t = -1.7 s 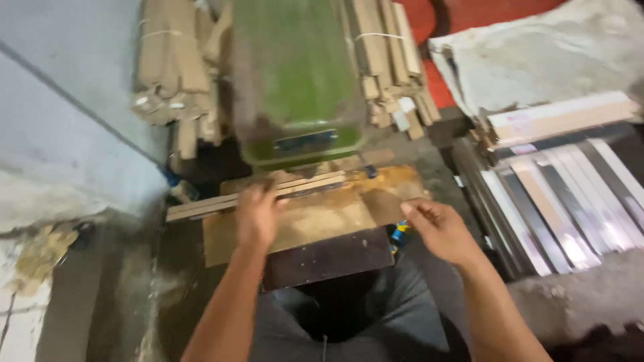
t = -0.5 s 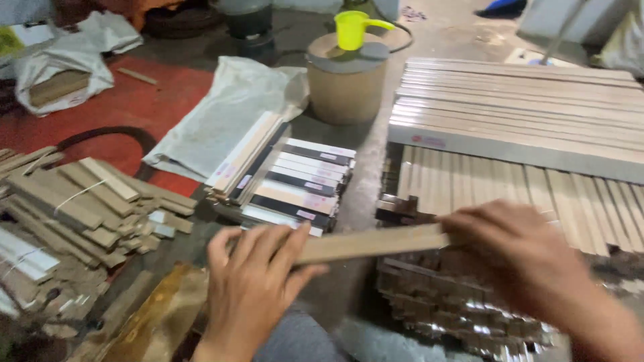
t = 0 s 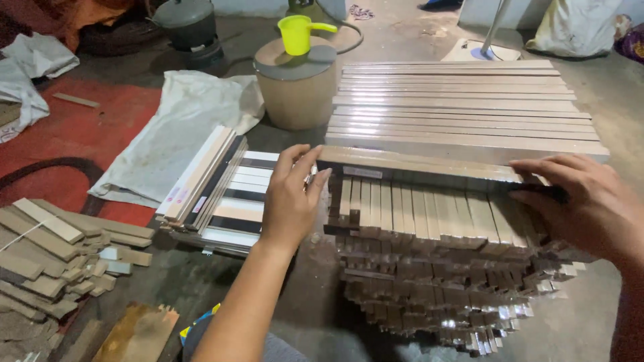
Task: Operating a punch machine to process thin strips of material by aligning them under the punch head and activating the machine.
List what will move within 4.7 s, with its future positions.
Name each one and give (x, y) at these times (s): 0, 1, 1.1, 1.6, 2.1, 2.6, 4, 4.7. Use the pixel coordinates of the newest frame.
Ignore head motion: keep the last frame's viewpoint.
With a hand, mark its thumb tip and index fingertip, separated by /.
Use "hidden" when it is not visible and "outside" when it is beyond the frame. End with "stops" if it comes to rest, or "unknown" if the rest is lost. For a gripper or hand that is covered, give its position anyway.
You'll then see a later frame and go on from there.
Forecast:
stack of black strips with white label: (218, 179) (218, 179) (218, 179) (218, 179) (218, 179) (215, 176) (211, 182) (223, 260)
left hand: (324, 171)/(319, 149) (326, 165)/(315, 144) (305, 178)/(294, 161) (214, 284)/(209, 274) (206, 274)/(201, 268) (214, 274)/(210, 267) (195, 282)/(199, 273) outside

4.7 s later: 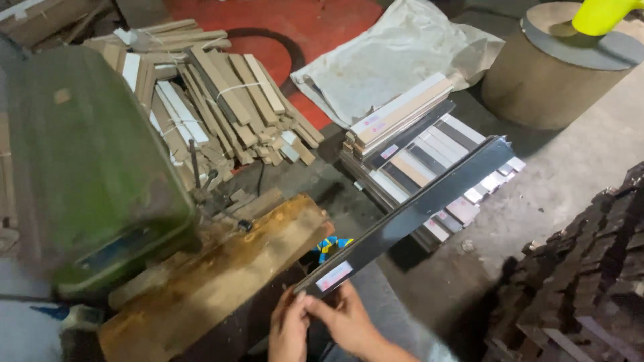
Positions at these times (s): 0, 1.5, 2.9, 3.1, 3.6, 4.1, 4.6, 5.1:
stack of black strips with white label: (411, 216) (218, 250) (213, 252) (212, 252) (213, 249) (203, 256) stops
machine lever with black knob: (245, 225) (245, 225) (245, 225) (245, 225) (245, 225) (239, 212) (234, 197) (228, 181)
left hand: (301, 297)/(305, 287) (127, 318)/(137, 317) (122, 317)/(125, 314) (119, 316)/(122, 313) (155, 291)/(147, 287) (207, 267)/(200, 260) (204, 268)/(199, 260) (200, 269)/(196, 261)
right hand: (307, 301)/(313, 282) (292, 206)/(295, 201) (295, 204)/(294, 201) (296, 205)/(295, 203) (282, 201)/(285, 198) (238, 217)/(243, 232) (182, 156)/(175, 147) (228, 192)/(221, 179)

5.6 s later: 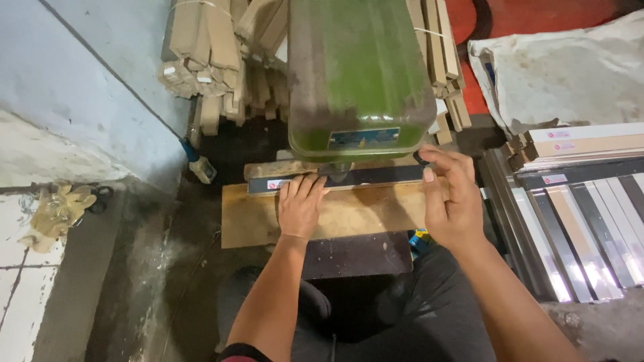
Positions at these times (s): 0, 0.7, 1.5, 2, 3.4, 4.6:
stack of black strips with white label: (337, 179) (340, 179) (339, 181) (344, 180) (377, 177) (372, 176)
machine lever with black knob: (421, 157) (439, 130) (414, 162) (404, 175) (404, 175) hidden
left hand: (328, 190)/(323, 180) (321, 193)/(326, 181) (320, 191)/(325, 180) (280, 187)/(265, 179) (290, 187)/(287, 187) (326, 202)/(324, 181)
right hand: (429, 171)/(419, 157) (435, 133)/(441, 122) (413, 135)/(407, 115) (434, 177)/(432, 175) (465, 176)/(467, 175) (405, 65)/(399, 70)

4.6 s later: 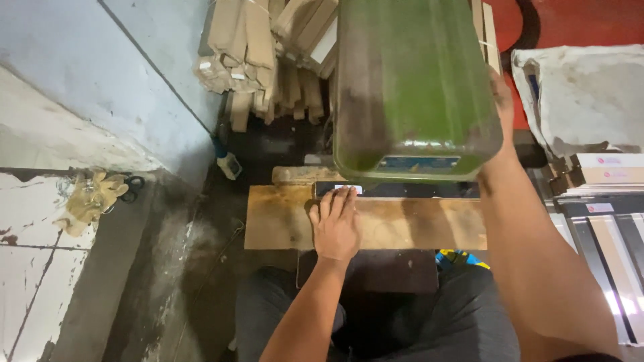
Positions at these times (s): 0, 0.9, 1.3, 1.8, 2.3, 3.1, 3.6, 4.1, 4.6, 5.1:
stack of black strips with white label: (404, 190) (408, 192) (408, 192) (408, 191) (407, 190) (408, 190) (444, 195) stops
machine lever with black knob: hidden (466, 179) (465, 178) (486, 156) (463, 175) (439, 195) (439, 195) (439, 195) (439, 195) (460, 149)
left hand: (354, 212)/(354, 190) (357, 212)/(360, 194) (357, 212)/(360, 194) (358, 212)/(360, 193) (356, 216)/(359, 193) (316, 193)/(310, 193) (347, 197)/(350, 194) (352, 188)/(356, 196) (353, 191)/(353, 199) (351, 191)/(351, 198)
right hand: (460, 80)/(451, 84) (475, 201)/(472, 180) (473, 199)/(471, 181) (486, 164)/(486, 152) (470, 99)/(456, 98) (504, 197)/(504, 196) (542, 202)/(539, 205) (538, 197)/(540, 197) (476, 191)/(466, 186) (414, 117)/(409, 120)

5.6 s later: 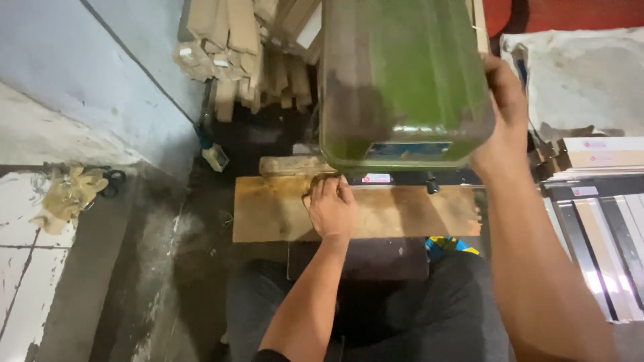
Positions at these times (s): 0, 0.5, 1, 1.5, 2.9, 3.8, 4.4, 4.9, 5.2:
stack of black strips with white label: (439, 178) (436, 178) (434, 179) (435, 178) (438, 180) (315, 183) stops
machine lever with black knob: (481, 64) (457, 168) (458, 167) (484, 138) (435, 183) (435, 183) (435, 183) (451, 155) (463, 133)
left hand: (341, 179)/(341, 188) (342, 181)/(341, 188) (343, 180)/(341, 189) (343, 181)/(341, 188) (342, 183)/(343, 189) (215, 189)/(213, 191) (269, 186)/(260, 175) (347, 202)/(345, 185) (343, 202)/(345, 185)
right hand: (474, 80)/(460, 72) (458, 186)/(460, 166) (459, 183)/(461, 165) (480, 146)/(482, 129) (531, 185)/(531, 184) (408, 186)/(405, 189) (432, 191)/(428, 188) (427, 179)/(422, 195) (425, 98)/(410, 114)

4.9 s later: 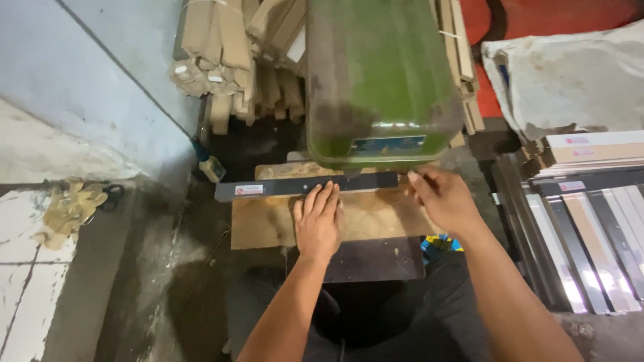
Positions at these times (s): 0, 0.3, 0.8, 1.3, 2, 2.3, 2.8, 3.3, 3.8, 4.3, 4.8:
stack of black strips with white label: (308, 186) (308, 186) (306, 186) (308, 187) (308, 187) (307, 187) (308, 186) (310, 186) (309, 186) (306, 185) (271, 191)
machine lever with black knob: (434, 153) (442, 131) (462, 81) (442, 163) (440, 163) (451, 147) (462, 81) (427, 177) stops
left hand: (340, 204)/(337, 187) (336, 204)/(338, 187) (336, 206)/(336, 186) (339, 206)/(340, 184) (339, 206)/(341, 185) (339, 206)/(340, 185) (341, 210)/(340, 185) (340, 209)/(342, 187) (327, 209)/(320, 189) (248, 198)/(227, 189) (188, 205)/(176, 204)
right hand: (414, 177)/(410, 193) (407, 101)/(395, 116) (455, 98)/(445, 81) (445, 183)/(446, 160) (444, 183)/(444, 159) (452, 159)/(445, 147) (449, 87)/(447, 74) (421, 179)/(421, 191) (401, 186)/(402, 186) (399, 186)/(399, 186) (360, 190)/(357, 192)

